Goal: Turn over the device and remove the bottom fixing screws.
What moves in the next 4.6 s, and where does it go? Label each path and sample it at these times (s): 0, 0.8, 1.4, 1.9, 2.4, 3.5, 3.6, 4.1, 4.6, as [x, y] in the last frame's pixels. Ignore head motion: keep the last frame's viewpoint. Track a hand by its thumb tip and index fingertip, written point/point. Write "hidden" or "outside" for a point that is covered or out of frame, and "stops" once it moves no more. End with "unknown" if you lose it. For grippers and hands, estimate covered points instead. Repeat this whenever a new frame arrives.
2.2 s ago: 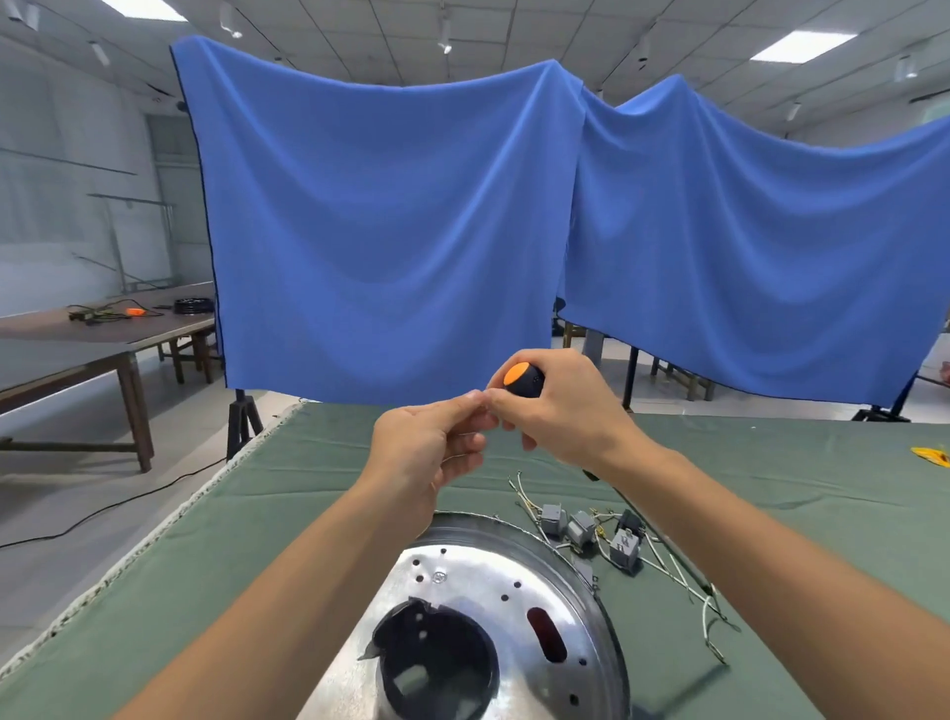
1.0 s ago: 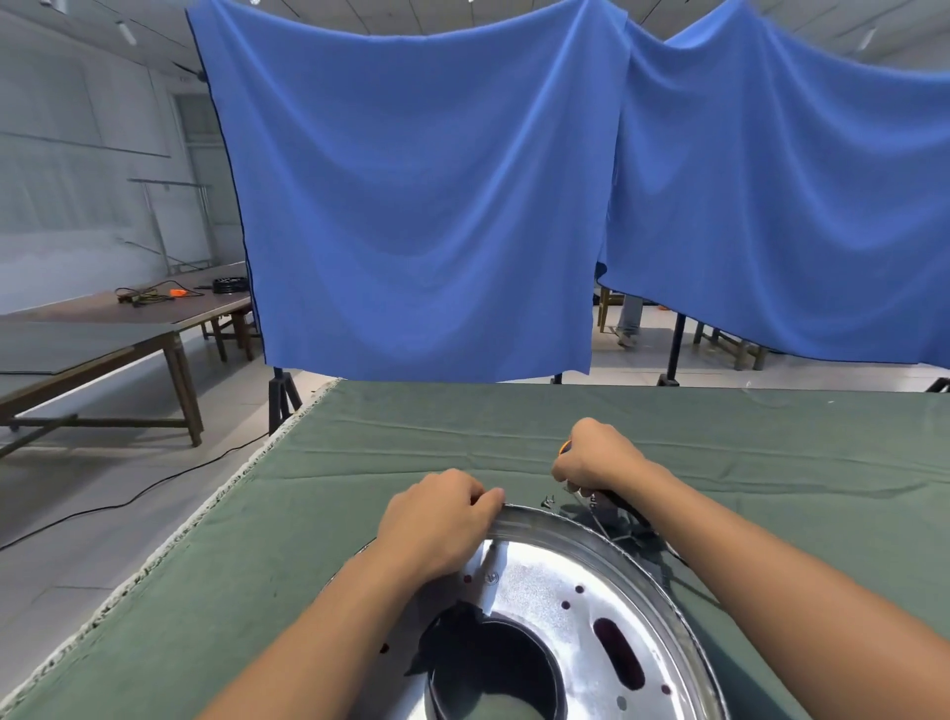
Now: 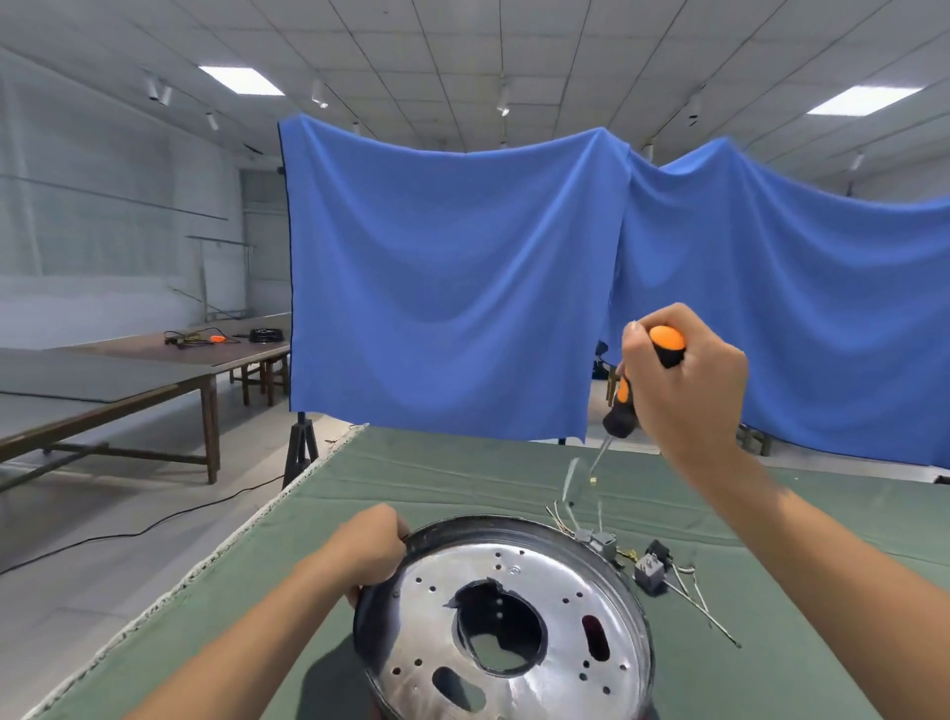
black and orange screwdriver: [620, 419] [590, 444] [581, 444] [574, 445] [571, 449] [560, 449] [561, 450] [558, 448] [523, 421]
round perforated metal base: [502, 626] [521, 638] [565, 630] [573, 624] stops
left hand: [387, 547]/[402, 567] [443, 546]/[439, 559] [453, 563]/[485, 555] [458, 558]/[490, 553] [458, 556]/[489, 552] [473, 537]/[503, 536] [467, 538]/[501, 534] [467, 541]/[497, 535] [447, 552]/[456, 549]
right hand: [638, 323]/[632, 349] [635, 348]/[625, 381] [615, 353]/[610, 382] [606, 358]/[602, 389] [607, 360]/[600, 393] [586, 353]/[585, 386] [585, 354]/[584, 388] [581, 355]/[581, 386] [532, 342]/[541, 349]

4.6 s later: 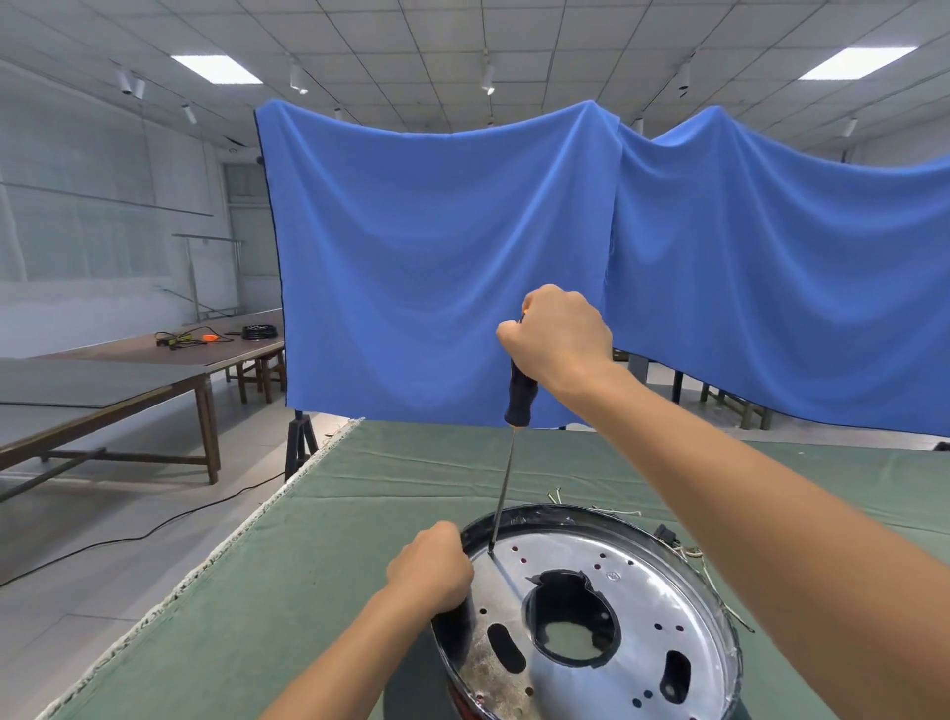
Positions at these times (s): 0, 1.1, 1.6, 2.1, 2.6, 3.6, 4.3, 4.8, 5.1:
black and orange screwdriver: [518, 411] [513, 411] [511, 412] [495, 412] [509, 411] [494, 410] [492, 409] [513, 410] [512, 408]
red plastic casing ring: [466, 707] [467, 706] [455, 682] [461, 693] [468, 701] [469, 703] [467, 701] [463, 693] [462, 690]
left hand: [446, 549]/[455, 545] [454, 549]/[459, 551] [499, 542]/[524, 517] [476, 545]/[511, 500] [488, 543]/[517, 504] [488, 539]/[520, 500] [482, 544]/[533, 509] [494, 542]/[531, 511] [487, 544]/[532, 518]
right hand: [524, 327]/[534, 334] [503, 358]/[514, 358] [496, 347]/[520, 353] [486, 354]/[490, 357] [477, 354]/[511, 357] [456, 347]/[482, 340] [474, 349]/[472, 347] [479, 340]/[512, 347] [500, 357]/[488, 335]

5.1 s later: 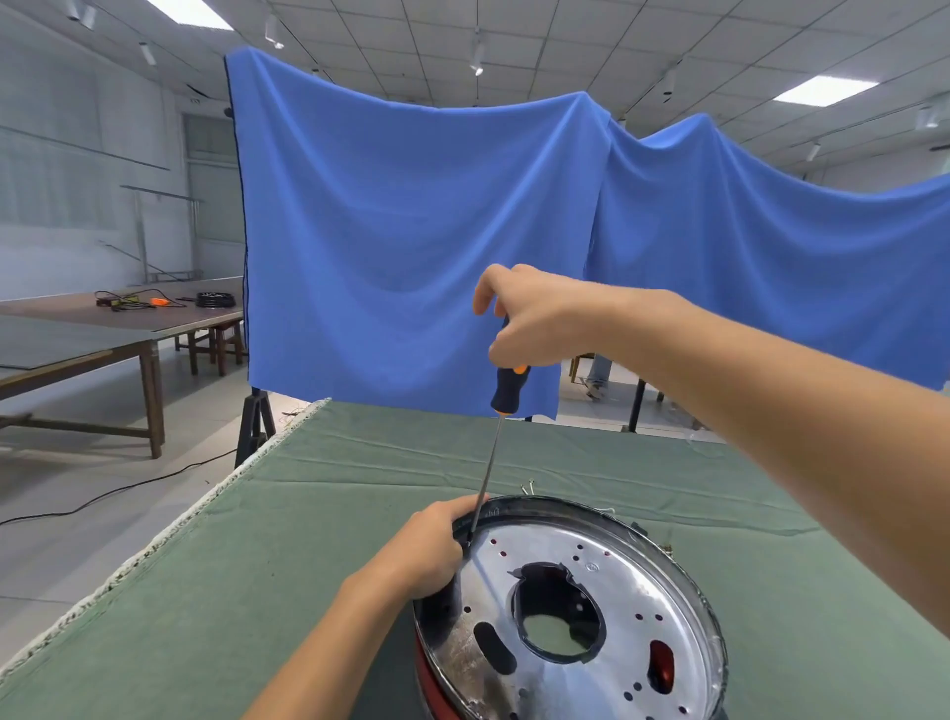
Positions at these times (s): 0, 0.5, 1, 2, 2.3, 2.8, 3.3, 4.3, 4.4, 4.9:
black and orange screwdriver: [506, 399] [505, 405] [498, 402] [586, 434] [592, 437] [637, 406] [582, 484] [564, 521] stops
red plastic casing ring: [433, 692] [436, 699] [438, 701] [430, 701] [427, 703] [431, 705] [435, 703] [424, 670] stops
left hand: [466, 539]/[515, 514] [470, 538]/[512, 510] [471, 535]/[506, 505] [470, 531]/[476, 530] [467, 530]/[483, 528] [461, 529]/[471, 531] [474, 513]/[472, 523] [448, 517]/[453, 509] [461, 507]/[466, 500] [465, 510]/[471, 507]
right hand: [498, 344]/[484, 319] [481, 306]/[510, 309] [493, 335]/[488, 323] [594, 377]/[606, 381] [604, 400]/[610, 377] [677, 341]/[686, 349] [623, 469]/[623, 472] [561, 540]/[587, 542] [547, 532]/[578, 536] [550, 532]/[582, 540]

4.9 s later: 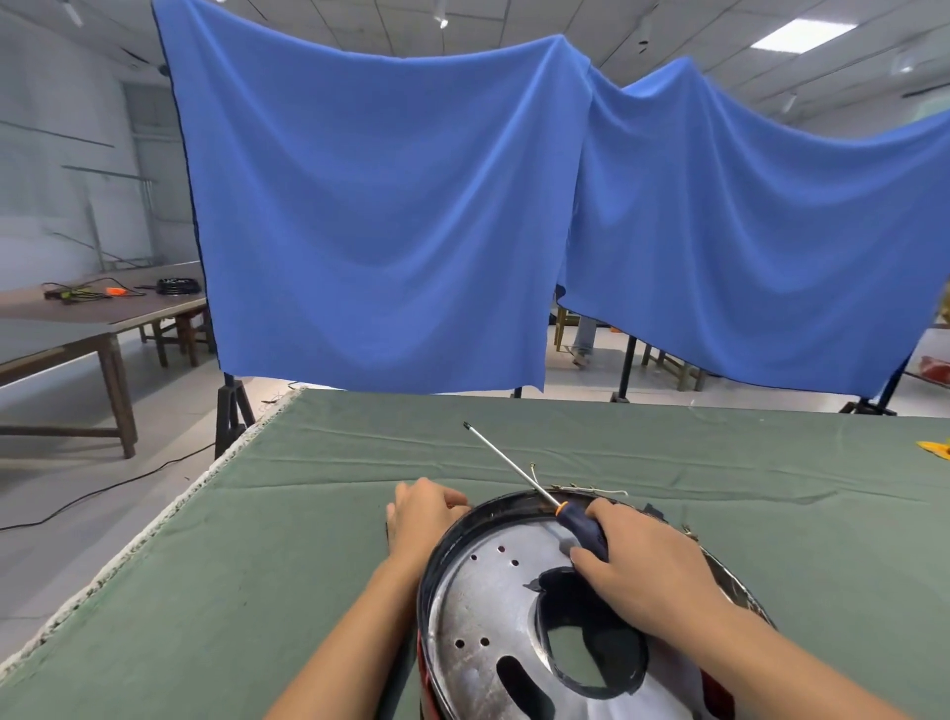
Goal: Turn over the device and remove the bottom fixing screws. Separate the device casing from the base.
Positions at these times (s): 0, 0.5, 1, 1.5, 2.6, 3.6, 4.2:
black and orange screwdriver: [572, 517] [599, 480] [682, 498] [717, 477] [699, 490] [692, 512] [584, 488]
round perforated metal base: [588, 626] [600, 641] [627, 661] [653, 627] [657, 622] [656, 676] [645, 683]
red plastic casing ring: [426, 693] outside outside [430, 630] [433, 623] [320, 588] [320, 591]
left hand: [462, 505]/[468, 501] [462, 557]/[465, 576] [446, 595]/[443, 623] [336, 552]/[357, 533] [438, 592]/[417, 639] [467, 585]/[422, 589] [466, 590]/[458, 578]
right hand: [562, 529]/[598, 536] [604, 498]/[625, 515] [712, 541]/[709, 531] [742, 518]/[739, 515] [721, 537]/[721, 524] [714, 556]/[713, 543] [584, 492]/[595, 468]

